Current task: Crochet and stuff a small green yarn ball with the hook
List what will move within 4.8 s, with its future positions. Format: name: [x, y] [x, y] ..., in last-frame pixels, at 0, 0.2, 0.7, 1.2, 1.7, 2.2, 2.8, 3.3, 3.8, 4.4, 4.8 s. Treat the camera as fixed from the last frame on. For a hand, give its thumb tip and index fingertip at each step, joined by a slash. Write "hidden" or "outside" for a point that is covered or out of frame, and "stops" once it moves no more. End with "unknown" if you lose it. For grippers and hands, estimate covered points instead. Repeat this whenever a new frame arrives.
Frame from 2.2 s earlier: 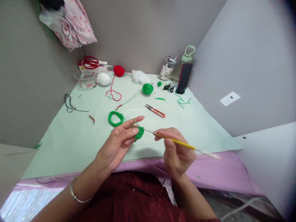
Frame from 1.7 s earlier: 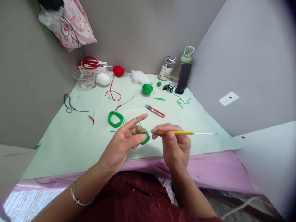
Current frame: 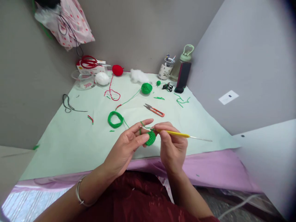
yellow-handled crochet hook: [177, 134] [178, 138] [177, 127] [184, 139] [160, 165] [177, 139] [177, 131] [180, 129] [163, 164] [179, 135] [174, 126]
small green crocheted piece: [150, 138] [150, 139] [147, 137] [143, 135] [147, 136] [146, 135] [149, 137] [146, 137] [144, 136] [146, 135] [147, 140]
left hand: [152, 133]/[153, 120] [153, 135]/[154, 123] [151, 136]/[148, 118] [148, 135]/[148, 120] [154, 137]/[148, 117] [151, 135]/[149, 118] [149, 135]/[151, 121] [147, 137]/[149, 121] [150, 137]/[147, 121] [151, 135]/[147, 114] [151, 139]/[154, 122]
right hand: [160, 130]/[155, 128] [160, 132]/[153, 130] [167, 126]/[159, 130] [165, 136]/[156, 134] [151, 144]/[142, 141] [157, 134]/[150, 131] [160, 128]/[155, 128] [167, 129]/[158, 131] [149, 145]/[141, 141] [162, 133]/[154, 133] [168, 125]/[161, 131]

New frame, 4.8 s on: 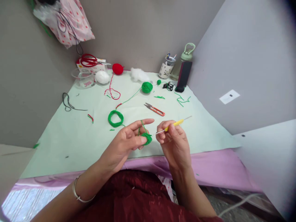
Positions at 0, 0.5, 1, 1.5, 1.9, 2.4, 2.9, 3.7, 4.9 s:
yellow-handled crochet hook: [174, 125] [179, 126] [163, 163] [162, 155] [175, 133] [180, 127] [158, 165] [181, 127] [178, 159]
left hand: [152, 138]/[154, 121] [150, 136]/[150, 120] [151, 136]/[150, 118] [150, 131]/[148, 116] [150, 134]/[151, 119] [148, 136]/[149, 118] [151, 138]/[148, 117] [150, 137]/[155, 120] [149, 136]/[148, 126]
right hand: [169, 124]/[161, 130] [169, 126]/[160, 130] [152, 142]/[144, 139] [150, 138]/[144, 132] [160, 129]/[154, 129] [168, 127]/[159, 130] [150, 143]/[140, 141] [172, 126]/[164, 130] [154, 145]/[145, 142]

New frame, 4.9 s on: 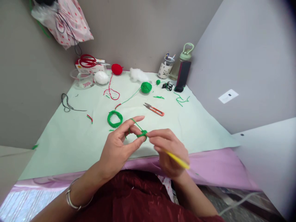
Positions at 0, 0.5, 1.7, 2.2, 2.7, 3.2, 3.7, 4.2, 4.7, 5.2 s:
yellow-handled crochet hook: [176, 158] [173, 135] [181, 131] [166, 169] [183, 135] [177, 127] [177, 133] [184, 134] [158, 168] [177, 138]
small green crocheted piece: [143, 134] [145, 137] [144, 137] [142, 133] [143, 137] [141, 144] [148, 140] [144, 139] [142, 135] [146, 139]
left hand: [147, 137]/[146, 127] [149, 134]/[148, 119] [148, 138]/[150, 119] [147, 134]/[149, 121] [144, 130]/[146, 118] [143, 140]/[154, 124] [150, 138]/[151, 121] [146, 139]/[148, 121] [146, 135]/[145, 117] [150, 136]/[150, 119]
right hand: [152, 145]/[143, 142] [158, 131]/[150, 131] [166, 132]/[158, 133] [148, 144]/[142, 139] [169, 132]/[161, 132] [169, 126]/[162, 131] [163, 132]/[156, 133] [169, 133]/[158, 133] [149, 144]/[139, 142] [160, 134]/[152, 131]

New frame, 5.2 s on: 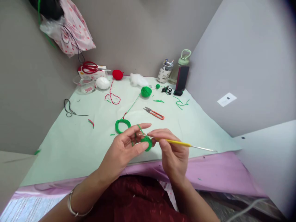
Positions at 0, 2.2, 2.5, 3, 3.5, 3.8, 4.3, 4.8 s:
yellow-handled crochet hook: [177, 142] [142, 124] [171, 139] [175, 138] [177, 131] [180, 129] [171, 167] [177, 138]
small green crocheted piece: [147, 144] [123, 137] [144, 146] [149, 143] [150, 141] [148, 140] [147, 137] [150, 141]
left hand: [151, 141]/[151, 123] [126, 124]/[129, 123] [144, 130]/[150, 128] [153, 143]/[151, 126] [153, 138]/[152, 125] [152, 138]/[151, 125] [152, 139]/[149, 120] [151, 137]/[153, 123]

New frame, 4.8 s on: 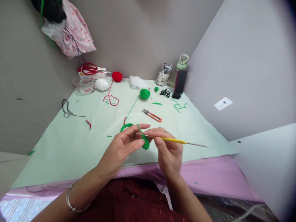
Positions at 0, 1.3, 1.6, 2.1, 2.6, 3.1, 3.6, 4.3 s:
yellow-handled crochet hook: [172, 140] [180, 139] [163, 168] [179, 137] [176, 139] [179, 137] [170, 169] [175, 131]
left hand: [147, 139]/[149, 125] [147, 142]/[146, 123] [147, 138]/[148, 124] [146, 139]/[149, 128] [148, 143]/[146, 121] [146, 143]/[146, 125] [147, 138]/[148, 126] [146, 143]/[155, 130]
right hand: [157, 136]/[150, 134] [163, 138]/[154, 139] [150, 147]/[143, 144] [168, 134]/[161, 136] [163, 136]/[155, 137] [166, 136]/[158, 139] [154, 147]/[146, 143] [171, 130]/[164, 136]

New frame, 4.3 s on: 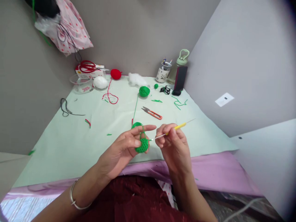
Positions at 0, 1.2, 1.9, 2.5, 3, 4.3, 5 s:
yellow-handled crochet hook: [176, 128] [185, 150] [178, 134] [175, 129] [182, 146] [176, 133] [179, 131]
small green crocheted piece: [142, 146] [143, 142] [144, 142] [145, 144] [143, 142] [148, 149] [147, 145]
left hand: [146, 142]/[155, 128] [147, 136]/[148, 123] [146, 136]/[149, 125] [150, 144]/[150, 124] [144, 142]/[148, 126] [150, 145]/[155, 127] [151, 145]/[151, 125]
right hand: [171, 127]/[164, 134] [160, 141]/[152, 139] [164, 133]/[157, 134] [166, 128]/[158, 133] [160, 143]/[151, 143] [168, 134]/[160, 139] [170, 131]/[161, 136]

